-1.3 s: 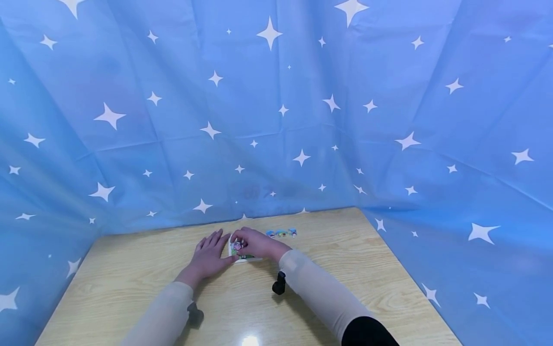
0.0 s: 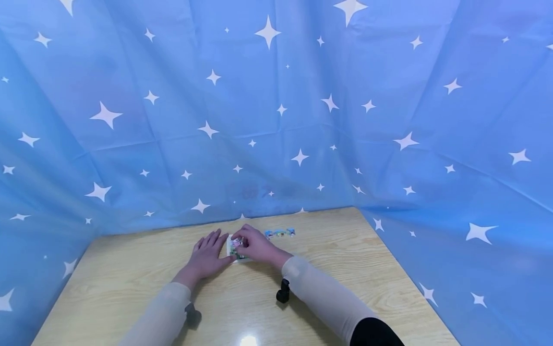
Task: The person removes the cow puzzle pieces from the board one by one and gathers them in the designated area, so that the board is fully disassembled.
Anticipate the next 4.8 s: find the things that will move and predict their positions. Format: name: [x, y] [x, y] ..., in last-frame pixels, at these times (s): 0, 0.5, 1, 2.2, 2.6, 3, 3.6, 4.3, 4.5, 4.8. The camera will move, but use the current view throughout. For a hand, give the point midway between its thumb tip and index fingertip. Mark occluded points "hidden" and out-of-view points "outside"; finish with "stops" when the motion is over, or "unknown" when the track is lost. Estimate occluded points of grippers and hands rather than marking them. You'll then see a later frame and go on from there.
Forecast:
pink cow face puzzle piece: [237, 243] [248, 243] [259, 244] [272, 243] [272, 243] [272, 243] [271, 243] [270, 243] hidden hidden
right hand: [240, 244] [251, 244] [263, 245] [276, 244] [276, 245] [276, 245] [276, 244] [274, 243] [266, 243] [252, 245]

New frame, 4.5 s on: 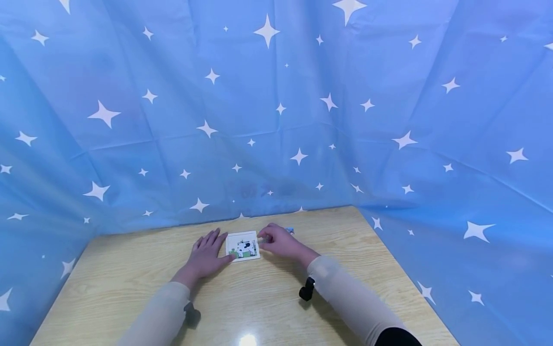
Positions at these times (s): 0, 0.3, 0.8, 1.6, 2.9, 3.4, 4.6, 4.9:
white cow body puzzle piece: [242, 245] [242, 245] [242, 246] [242, 245] [242, 245] [248, 241] [269, 240] [273, 240]
right hand: [265, 242] [251, 244] [245, 247] [245, 248] [248, 243] [250, 242] [277, 240] [281, 240]

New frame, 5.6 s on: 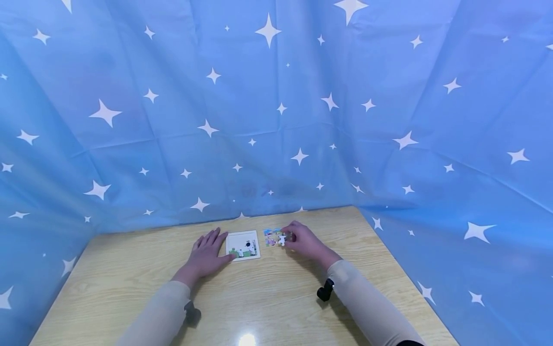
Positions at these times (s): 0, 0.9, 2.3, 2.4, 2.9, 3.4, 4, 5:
right hand: [289, 238] [288, 240] [288, 241] [288, 241] [272, 242] [255, 244] stops

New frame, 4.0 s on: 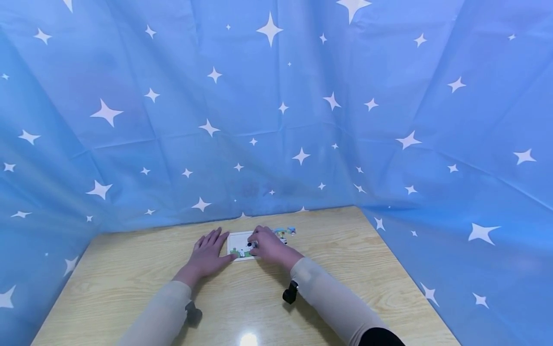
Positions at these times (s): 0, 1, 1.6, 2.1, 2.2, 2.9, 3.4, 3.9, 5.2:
black-spotted cow rear puzzle piece: [251, 243] [252, 242] [255, 243] [261, 243] [262, 243] [276, 239] [286, 239] [291, 238] [294, 240]
right hand: [254, 247] [256, 245] [261, 245] [267, 243] [268, 244] [282, 241] [292, 240] [298, 241] [301, 242]

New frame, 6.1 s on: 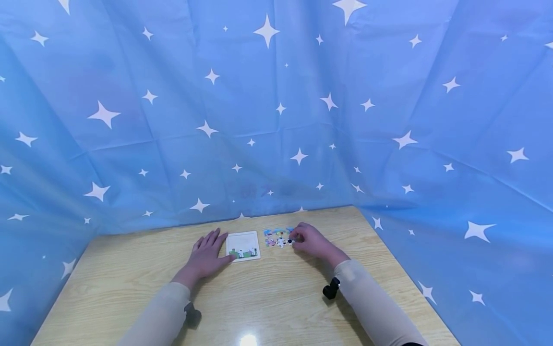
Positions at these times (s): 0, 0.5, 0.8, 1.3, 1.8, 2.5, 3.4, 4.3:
right hand: [298, 242] [281, 243] [263, 246] [241, 251] [240, 254] [240, 256] [240, 255] [245, 252]

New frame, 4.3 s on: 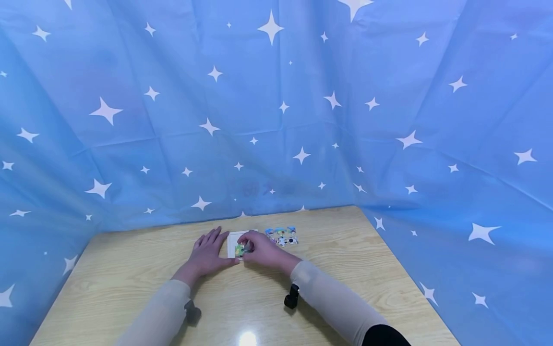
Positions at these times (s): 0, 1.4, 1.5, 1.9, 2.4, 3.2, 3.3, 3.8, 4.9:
green grass corner puzzle piece: [240, 250] [272, 251] [272, 251] [272, 252] [274, 252] [274, 253] [274, 253] [274, 253] hidden
right hand: [246, 250] [279, 252] [279, 252] [280, 252] [281, 253] [281, 254] [282, 254] [282, 254] [249, 253]

